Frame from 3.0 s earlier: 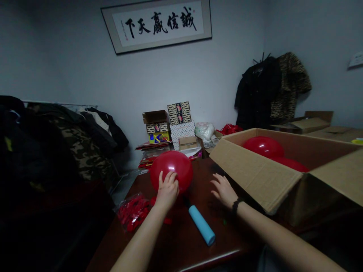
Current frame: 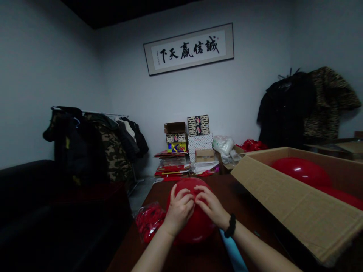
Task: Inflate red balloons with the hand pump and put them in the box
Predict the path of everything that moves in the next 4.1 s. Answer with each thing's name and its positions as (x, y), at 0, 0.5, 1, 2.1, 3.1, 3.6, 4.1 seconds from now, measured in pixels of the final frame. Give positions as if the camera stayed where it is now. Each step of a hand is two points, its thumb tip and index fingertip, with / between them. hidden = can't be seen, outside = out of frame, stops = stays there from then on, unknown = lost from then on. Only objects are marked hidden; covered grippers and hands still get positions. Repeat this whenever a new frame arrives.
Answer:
inflated red balloon: (192, 211) (203, 206) (204, 209) (199, 207) (210, 200) (179, 216) (185, 213)
left hand: (195, 204)/(197, 204) (197, 205)/(198, 204) (205, 207)/(205, 208) (200, 202)/(202, 203) (198, 201)/(202, 200) stops
right hand: (199, 202)/(196, 203) (200, 207)/(196, 204) (202, 191)/(196, 186) (200, 203)/(198, 202) (202, 206)/(198, 196) (198, 206)/(196, 200) (197, 201)/(195, 200)

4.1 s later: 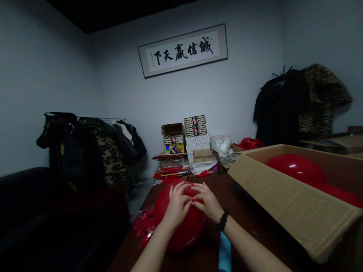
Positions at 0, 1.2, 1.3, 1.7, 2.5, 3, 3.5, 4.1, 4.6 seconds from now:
inflated red balloon: (179, 216) (206, 203) (206, 203) (205, 204) (201, 208) (196, 214) (193, 214) (201, 213) (201, 214)
left hand: (190, 202)/(195, 203) (190, 205)/(192, 207) (190, 206)/(192, 207) (190, 206)/(194, 209) (185, 206)/(186, 208) (173, 194)/(180, 196) (179, 197)/(183, 203) (195, 216)/(194, 203) (194, 214)/(194, 210)
right hand: (192, 203)/(190, 202) (195, 205)/(193, 207) (195, 205)/(193, 208) (195, 207)/(193, 209) (195, 208)/(193, 209) (195, 203)/(195, 206) (194, 208)/(193, 209) (194, 210)/(193, 211) (193, 213)/(191, 213)

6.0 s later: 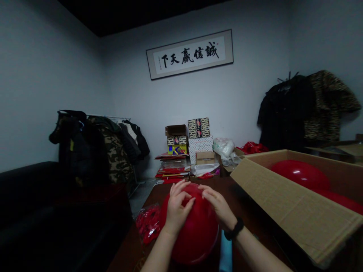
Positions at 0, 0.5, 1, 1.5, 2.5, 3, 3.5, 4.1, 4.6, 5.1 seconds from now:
inflated red balloon: (191, 224) (201, 230) (201, 228) (203, 231) (209, 192) (201, 214) (199, 225) (197, 224) (213, 219) (229, 167)
left hand: (192, 198)/(192, 201) (193, 198)/(194, 200) (199, 202)/(201, 203) (196, 198)/(196, 199) (195, 198)/(196, 199) (191, 197)/(193, 198) (193, 199)/(196, 199) (197, 199)/(201, 198) (205, 190)/(206, 180) (233, 178)/(232, 155)
right hand: (204, 194)/(202, 200) (211, 189)/(212, 193) (212, 178)/(209, 186) (200, 203)/(199, 191) (201, 199)/(198, 199) (201, 199)/(200, 199) (200, 199)/(199, 199) (201, 202)/(196, 199) (210, 185)/(207, 184) (241, 172)/(238, 171)

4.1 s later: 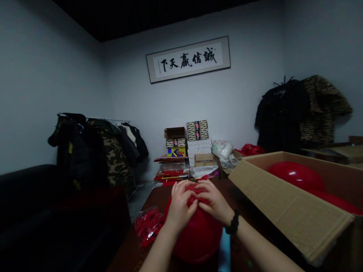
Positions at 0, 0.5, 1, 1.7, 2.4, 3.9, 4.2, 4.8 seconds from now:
inflated red balloon: (194, 223) (206, 215) (215, 167) (260, 156) (279, 160) (327, 166) (323, 166) (329, 166)
left hand: (195, 200)/(198, 199) (202, 191)/(204, 181) (230, 179)/(228, 157) (294, 179)/(294, 151) (307, 176)/(311, 152) (327, 195)/(318, 171) (311, 192)/(301, 171) (273, 203)/(271, 181)
right hand: (198, 202)/(194, 200) (207, 186)/(204, 185) (237, 173)/(233, 172) (303, 170)/(299, 170) (362, 186)/(348, 180) outside (358, 176)/(351, 161) (279, 204)/(270, 183)

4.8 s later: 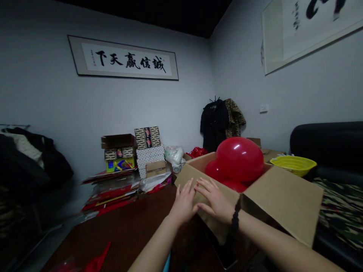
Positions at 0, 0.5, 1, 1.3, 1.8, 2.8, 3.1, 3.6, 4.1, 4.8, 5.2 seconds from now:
deflated red balloon: hidden outside outside outside outside outside (106, 266) outside outside stops
blue hand pump: (167, 264) (167, 264) (167, 264) (167, 264) (167, 264) (167, 264) outside outside outside outside outside
left hand: (199, 205)/(198, 184) (161, 262)/(163, 232) outside outside outside outside (110, 260)/(115, 255) outside/(115, 269) outside/(117, 268) outside outside
right hand: (199, 206)/(195, 187) (164, 254)/(162, 232) outside outside outside outside (150, 266)/(165, 252) outside/(157, 271) outside outside outside

